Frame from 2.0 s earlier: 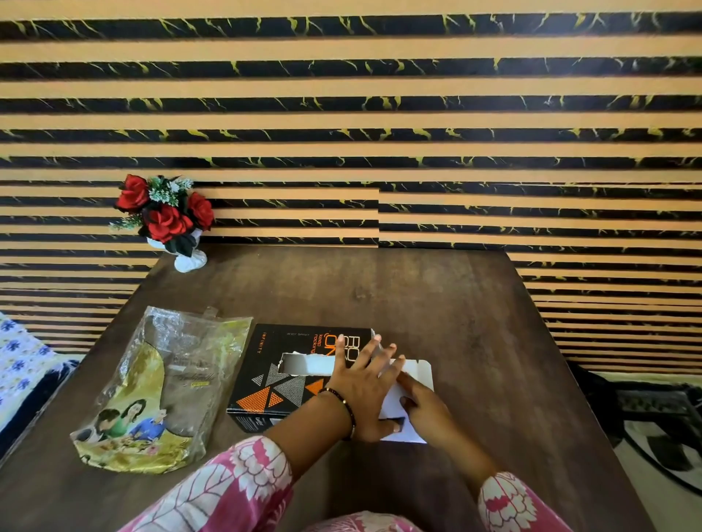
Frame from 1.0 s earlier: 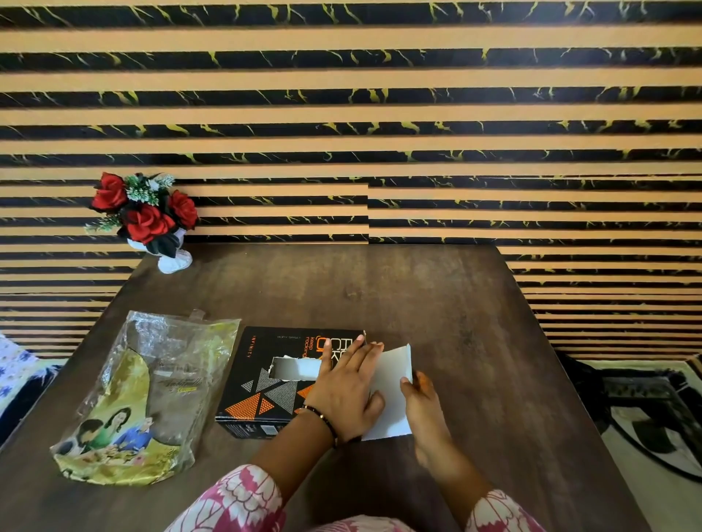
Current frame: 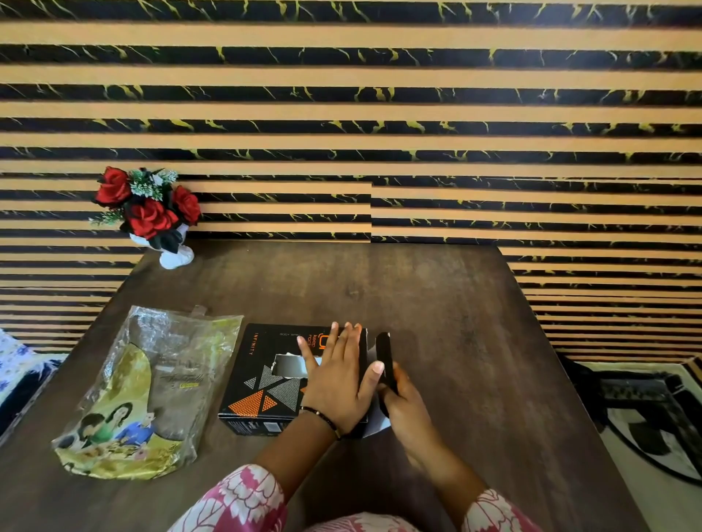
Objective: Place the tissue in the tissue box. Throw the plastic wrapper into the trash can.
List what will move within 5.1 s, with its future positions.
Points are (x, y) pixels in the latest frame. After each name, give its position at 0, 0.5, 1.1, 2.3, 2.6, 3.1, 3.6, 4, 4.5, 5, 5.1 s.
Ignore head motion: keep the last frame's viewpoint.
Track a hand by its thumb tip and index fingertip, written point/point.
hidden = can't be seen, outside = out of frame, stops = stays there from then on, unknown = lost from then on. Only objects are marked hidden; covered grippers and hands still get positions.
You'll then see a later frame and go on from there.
black and orange tissue box: (296, 377) (296, 378) (294, 380) (319, 267) (325, 245) stops
clear and yellow plastic wrapper: (150, 395) (150, 395) (150, 395) (150, 395) (150, 395) (150, 395) (150, 395) (197, 388) (231, 378) (291, 378) (302, 372)
left hand: (379, 361)/(356, 321) (377, 360)/(363, 325) (370, 349)/(358, 321) (305, 258)/(298, 240) (312, 237)/(306, 219) (316, 233)/(307, 214) (235, 342)/(220, 322) (146, 411)/(101, 389) (185, 432)/(142, 405) (238, 431)/(202, 390) (248, 436)/(213, 390)
right hand: (380, 385)/(374, 357) (372, 386)/(359, 374) (362, 389)/(359, 360) (329, 260)/(342, 244) (336, 240)/(346, 221) (335, 235)/(346, 217) (280, 384)/(292, 365) (262, 430)/(272, 392) (255, 435)/(264, 394) (262, 438)/(264, 398) (264, 441)/(265, 401)

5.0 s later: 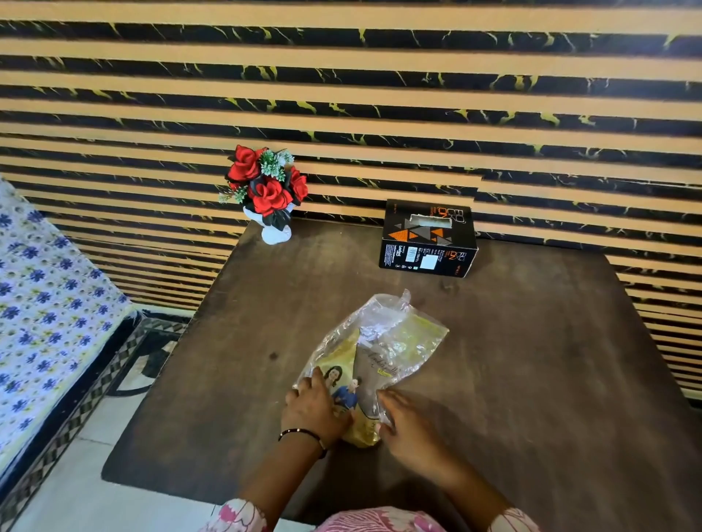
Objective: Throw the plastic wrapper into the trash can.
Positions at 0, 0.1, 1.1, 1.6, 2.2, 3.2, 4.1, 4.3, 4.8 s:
clear and yellow plastic wrapper: (367, 360) (379, 356) (378, 336) (394, 344) (400, 345) (410, 381) (410, 379) (417, 386) (461, 425)
left hand: (352, 408)/(315, 364) (362, 414)/(325, 366) (351, 389)/(351, 387) (362, 394)/(363, 391) (392, 380)/(386, 365) (403, 372)/(416, 372) (409, 409)/(413, 384) (421, 412)/(408, 365) (431, 436)/(429, 414)
right hand: (376, 418)/(373, 381) (378, 421)/(373, 384) (412, 395)/(407, 362) (415, 375)/(412, 366) (416, 397)/(405, 383) (419, 402)/(411, 371) (396, 409)/(405, 374) (412, 406)/(411, 391) (460, 445)/(463, 434)

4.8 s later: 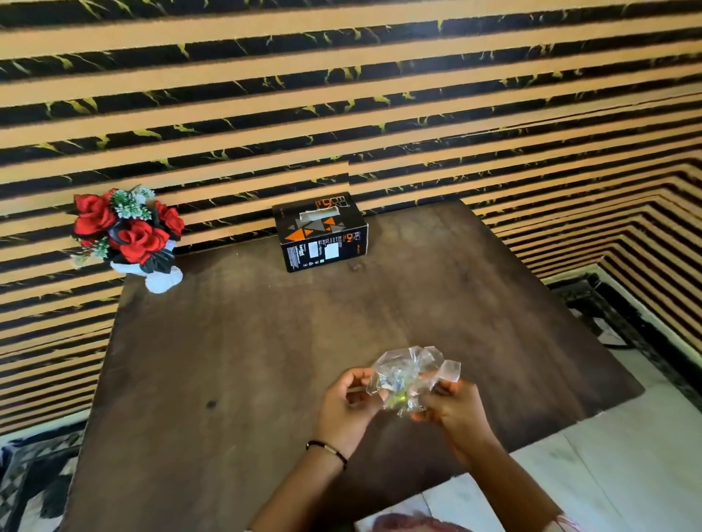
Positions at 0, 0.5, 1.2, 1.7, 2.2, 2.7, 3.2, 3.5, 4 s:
clear and yellow plastic wrapper: (409, 378) (597, 425) outside outside (697, 271) (656, 247) (547, 293) (515, 312) (559, 266)
left hand: (387, 395)/(378, 378) (560, 434)/(553, 419) outside outside (664, 284)/(663, 277) (623, 267)/(621, 261) (550, 305)/(542, 304) (532, 315)/(524, 312) (569, 279)/(563, 278)
right hand: (412, 390)/(411, 379) (592, 446)/(586, 433) outside outside outside (661, 257)/(669, 249) (558, 299)/(551, 298) (520, 313)/(512, 313) (584, 276)/(580, 273)

